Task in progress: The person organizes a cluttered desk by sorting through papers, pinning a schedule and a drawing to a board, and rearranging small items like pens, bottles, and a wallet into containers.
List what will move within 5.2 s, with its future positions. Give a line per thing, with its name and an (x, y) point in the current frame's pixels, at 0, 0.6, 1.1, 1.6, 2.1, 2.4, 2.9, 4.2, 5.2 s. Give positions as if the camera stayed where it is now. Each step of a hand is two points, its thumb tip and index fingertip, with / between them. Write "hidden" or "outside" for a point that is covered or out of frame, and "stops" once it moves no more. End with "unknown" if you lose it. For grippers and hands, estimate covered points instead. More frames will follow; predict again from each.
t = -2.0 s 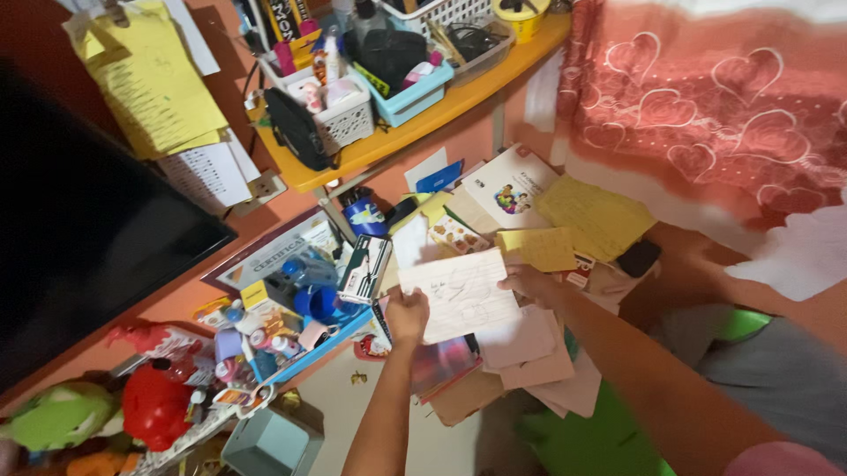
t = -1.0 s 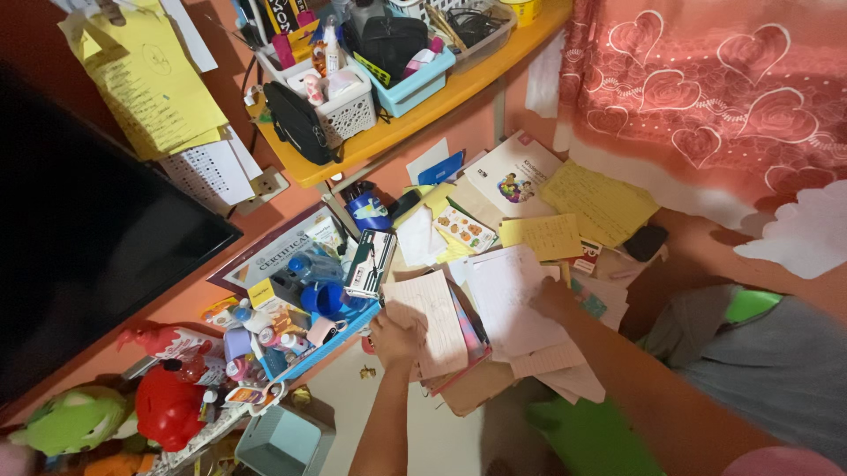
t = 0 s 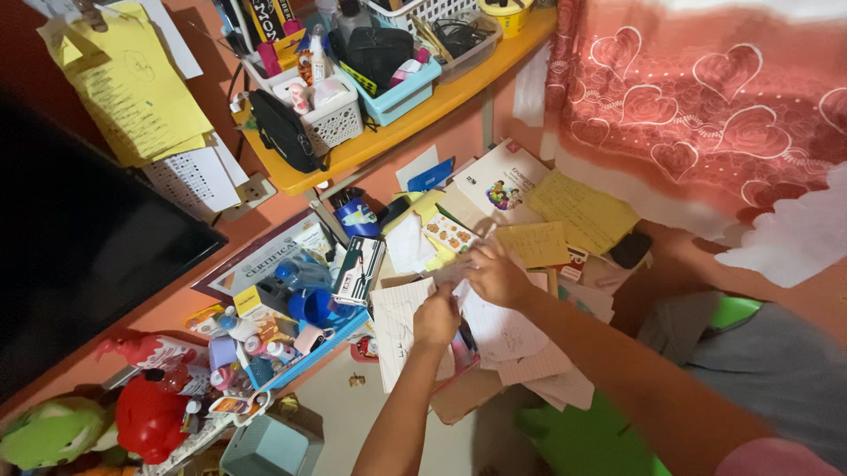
white paper sheet with writing: (453, 275) (411, 314) (413, 315) (401, 311) hidden hidden hidden hidden hidden
white paper sheet with faint notes: (507, 325) (495, 298) (503, 302) (473, 302) (410, 312) (418, 311) (418, 313) hidden hidden
white paper sheet with black marks: hidden hidden hidden (513, 325) (492, 302) (499, 300) (487, 286) (416, 315) (408, 289)
left hand: (452, 300)/(448, 286) (396, 337)/(373, 332) (401, 333)/(366, 316) (453, 306)/(425, 282) (392, 334)/(374, 312) (405, 346)/(383, 315) (406, 344)/(376, 323) (408, 328)/(408, 326) (388, 309)/(370, 297)
right hand: (471, 278)/(464, 273) (523, 302)/(515, 284) (541, 302)/(537, 289) (472, 267)/(466, 263) (501, 297)/(501, 268) (514, 312)/(518, 295) (516, 278)/(518, 273) (431, 314)/(436, 307) (431, 287)/(429, 276)

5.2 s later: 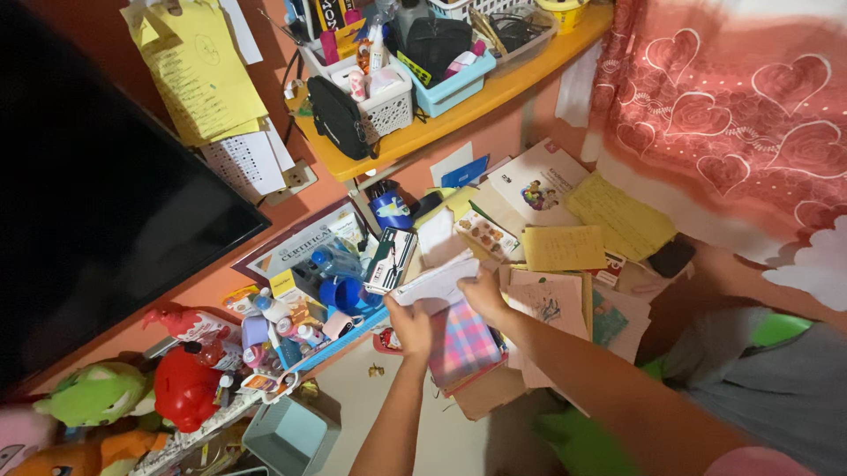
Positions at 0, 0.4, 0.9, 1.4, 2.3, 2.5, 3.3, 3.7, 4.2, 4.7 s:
white paper sheet with black marks: (437, 284) (437, 276) (430, 327) (429, 326) hidden hidden hidden hidden hidden hidden
left hand: (417, 302)/(400, 289) (422, 310)/(407, 302) (414, 337)/(392, 330) (423, 331)/(398, 321) (301, 207)/(257, 188) (212, 106)/(151, 77) outside outside outside outside
right hand: (459, 284)/(457, 272) (466, 284)/(466, 270) (518, 305)/(518, 294) (564, 317)/(565, 301) (558, 236)/(562, 215) (546, 154)/(547, 138) outside outside outside outside

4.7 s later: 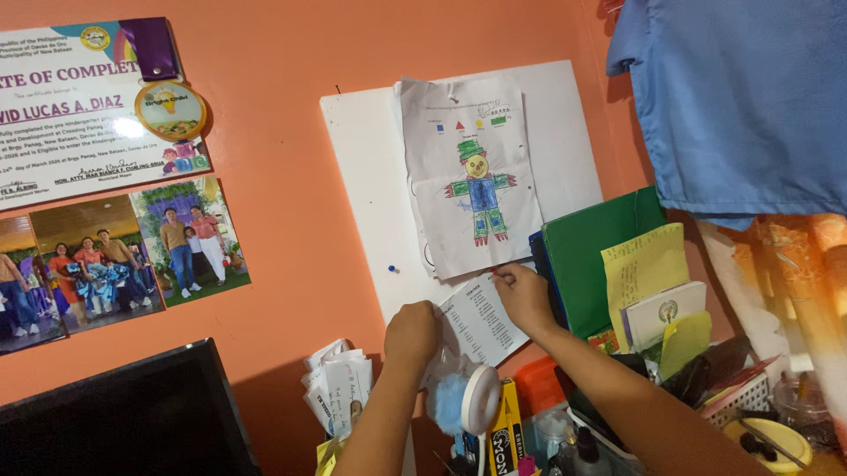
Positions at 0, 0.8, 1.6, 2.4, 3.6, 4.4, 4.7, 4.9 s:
printed school schedule: (482, 321) (475, 330) (380, 190) (371, 166) (373, 159) (374, 168) stops
red push pin: (498, 274) (506, 287) (502, 265) (385, 162) hidden (345, 134) stops
left hand: (433, 316)/(432, 319) (439, 320)/(431, 324) (349, 152)/(337, 142) (356, 152)/(354, 145) (395, 208)/(370, 158) (396, 210)/(374, 159) (397, 210)/(385, 151) (401, 212)/(393, 148)
right hand: (495, 277)/(499, 273) (503, 290)/(507, 290) (501, 275)/(503, 270) (384, 163)/(386, 163) (364, 130)/(363, 130) (384, 108)/(379, 100) (402, 119)/(395, 112) (395, 125)/(392, 122)

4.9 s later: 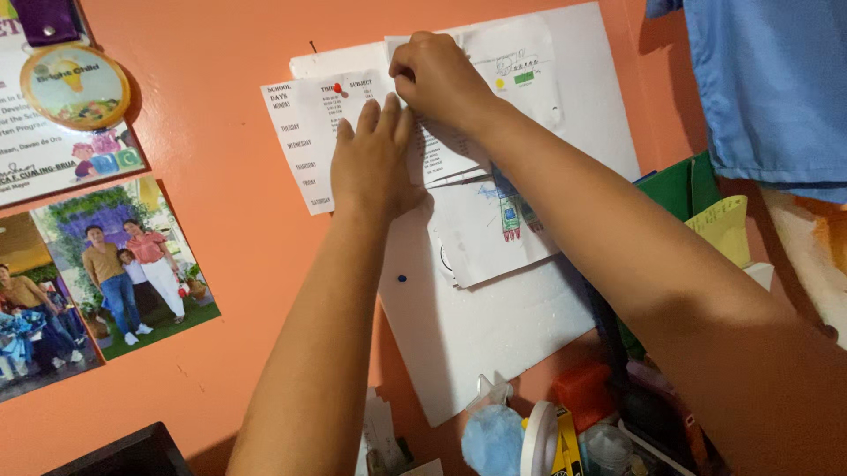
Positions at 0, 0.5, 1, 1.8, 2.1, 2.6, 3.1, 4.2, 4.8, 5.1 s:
scarecrow drawing: (500, 175) (500, 175) (500, 175) (504, 165) (508, 165) (505, 168) (519, 147) (576, 132) (579, 130) (578, 124)
white push pin: hidden hidden hidden hidden hidden (527, 41) (558, 56) (609, 56) (592, 41) (583, 34)
left hand: (416, 196)/(404, 108) (415, 185)/(409, 117) (413, 176)/(399, 106) (422, 43)/(419, 41) (429, 54)/(428, 40) (430, 58)/(429, 42) (473, 15)/outside (566, 155)/(534, 68) (566, 153)/(531, 64) (565, 148)/(531, 60)
right hand: (404, 75)/(399, 72) (397, 77)/(395, 76) (481, 53)/(483, 34) (478, 46)/(481, 51) (487, 50)/(487, 49) (524, 48)/(521, 44) (555, 68)/(552, 65) (607, 57)/(606, 59) (580, 11)/(579, 8) (570, 26)/(566, 13)

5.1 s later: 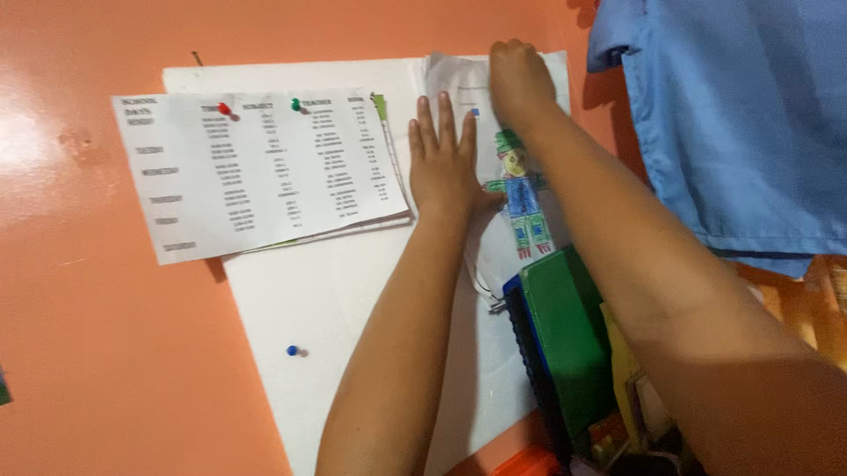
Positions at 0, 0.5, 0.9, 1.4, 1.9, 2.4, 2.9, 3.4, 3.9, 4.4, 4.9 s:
white push pin: (517, 89) (504, 75) (504, 78) (504, 81) (504, 85) (511, 76) stops
blue push pin: (291, 350) (291, 350) (291, 350) (291, 350) (291, 350) (291, 350) (291, 350) (264, 342) (310, 256) (374, 134) outside
left hand: (502, 202)/(467, 110) (501, 207)/(466, 115) (500, 207)/(465, 117) (500, 207)/(466, 117) (500, 206)/(465, 116) (502, 205)/(472, 114) (488, 216)/(468, 154) (487, 221)/(459, 152) (488, 219)/(448, 141) (489, 223)/(450, 143) (495, 252)/(472, 178)
right hand: (507, 83)/(503, 70) (511, 77)/(513, 74) (510, 87)/(507, 82) (513, 83)/(509, 82) (509, 81)/(510, 78) (513, 89)/(520, 69) (349, 321)/(314, 312) (294, 343)/(292, 332) (455, 78)/(455, 77) (438, 85)/(438, 78) (491, 124)/(486, 92)

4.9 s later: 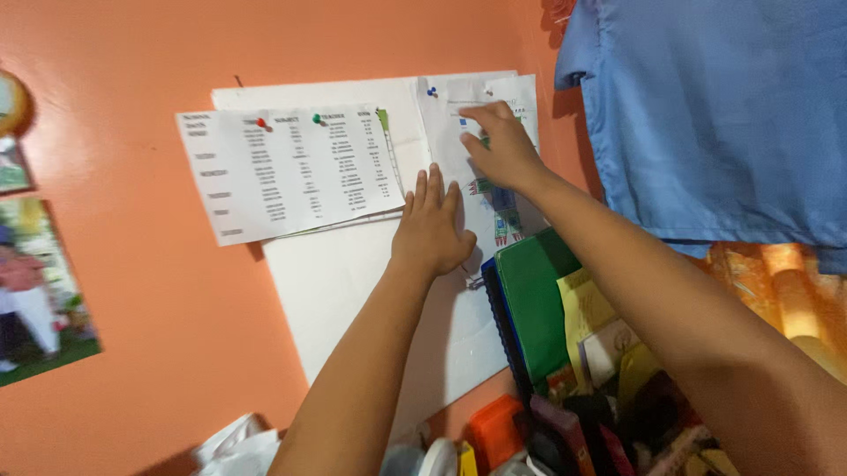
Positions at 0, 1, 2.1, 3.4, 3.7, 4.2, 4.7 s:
scarecrow drawing: (487, 178) (572, 246) stops
left hand: (468, 236)/(451, 180) (365, 398)/(340, 350) outside outside outside outside outside
right hand: (465, 137)/(461, 112) (543, 257)/(537, 232) outside outside outside outside/(511, 447) (472, 474)/(460, 408)

